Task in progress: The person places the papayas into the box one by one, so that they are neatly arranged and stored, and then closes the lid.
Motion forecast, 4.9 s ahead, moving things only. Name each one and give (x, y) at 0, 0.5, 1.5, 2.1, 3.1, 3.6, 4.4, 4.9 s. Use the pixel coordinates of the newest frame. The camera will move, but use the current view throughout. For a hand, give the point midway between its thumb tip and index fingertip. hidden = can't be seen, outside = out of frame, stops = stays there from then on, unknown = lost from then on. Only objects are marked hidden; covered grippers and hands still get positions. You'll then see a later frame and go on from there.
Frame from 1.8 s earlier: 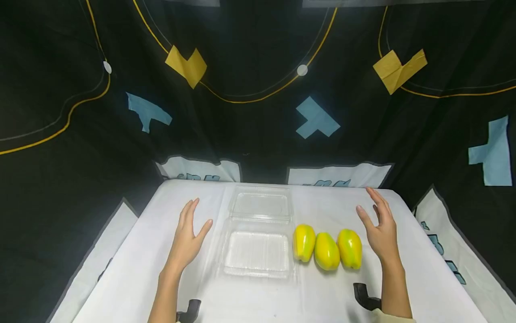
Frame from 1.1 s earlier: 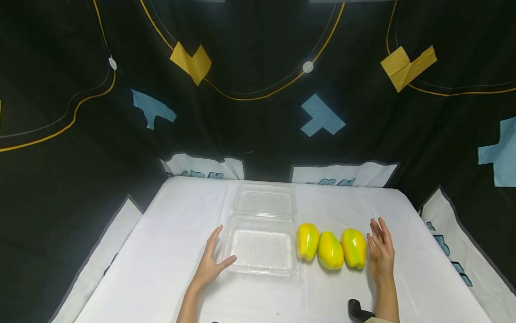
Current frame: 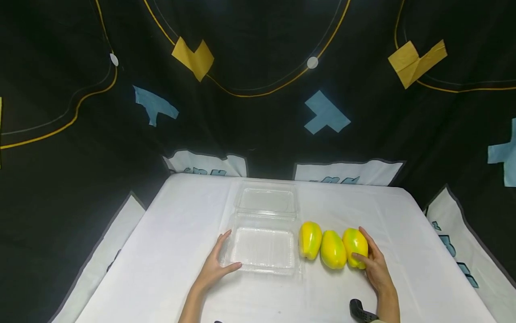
yellow papaya: (356, 248) (355, 247) (363, 241) (338, 219) (258, 221) (246, 229) (244, 234) (243, 237)
right hand: (347, 239) (348, 238) (359, 234) (335, 216) (254, 218) (241, 223) (237, 225) (235, 228)

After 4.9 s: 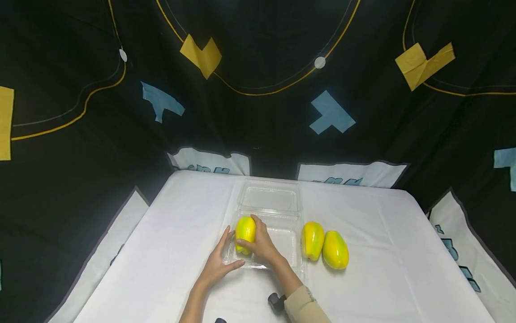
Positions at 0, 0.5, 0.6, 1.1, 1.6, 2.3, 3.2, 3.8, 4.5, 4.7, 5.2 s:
yellow papaya: (335, 250) (335, 250) (335, 250) (335, 250) (335, 250) (335, 250) (337, 250) (338, 252) (346, 258) (348, 258) (346, 247)
right hand: (239, 226) (239, 226) (240, 225) (259, 212) (298, 204) (337, 227) (329, 239) (331, 242) (340, 247) (343, 247) (341, 239)

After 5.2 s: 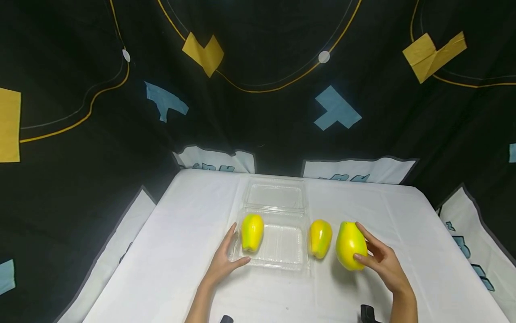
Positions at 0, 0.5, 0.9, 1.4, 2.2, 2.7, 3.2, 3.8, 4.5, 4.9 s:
yellow papaya: (352, 246) (323, 226) (292, 225) (276, 237) (271, 243) stops
right hand: (347, 237) (319, 218) (289, 217) (268, 228) (263, 233) (264, 233) unknown

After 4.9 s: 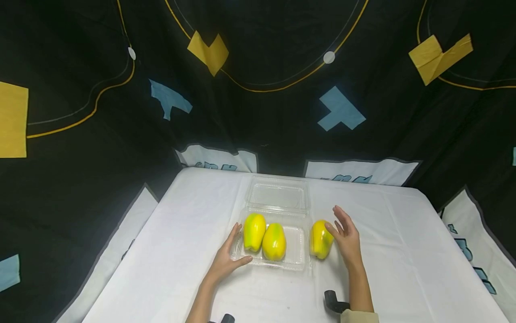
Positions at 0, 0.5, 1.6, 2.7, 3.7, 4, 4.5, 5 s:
yellow papaya: (321, 239) (323, 239) (325, 241) (331, 230) (302, 229) (300, 230) (298, 234) (297, 235)
right hand: (323, 213) (319, 224) (319, 230) (330, 221) (295, 220) (293, 221) (290, 225) (288, 226)

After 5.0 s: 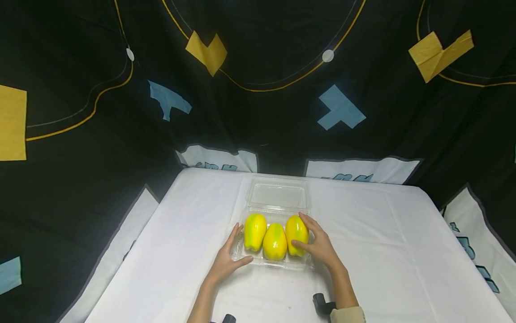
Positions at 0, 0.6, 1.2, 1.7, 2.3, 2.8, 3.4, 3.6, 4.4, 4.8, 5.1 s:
right hand: (288, 226) (290, 227) (291, 226) (309, 218) (348, 185) (326, 158) (310, 165) (309, 177) (303, 192) (304, 182) (306, 172)

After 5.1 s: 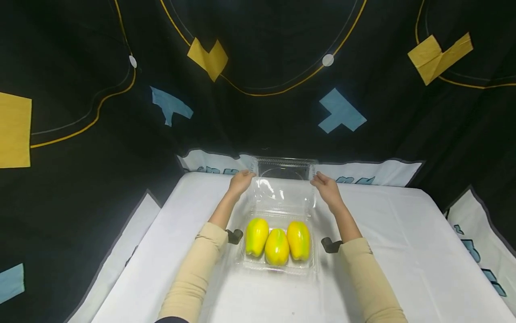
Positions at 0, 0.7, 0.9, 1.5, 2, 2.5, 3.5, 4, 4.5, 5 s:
clear plastic box with hinged lid: (280, 218) (282, 225) (282, 230) (281, 237) stops
left hand: (245, 171) (237, 178) (234, 189) (238, 225) (237, 244) stops
right hand: (308, 175) (317, 181) (316, 193) (311, 231) (308, 250) (309, 251) (311, 246) (311, 247) (311, 248) (316, 249)

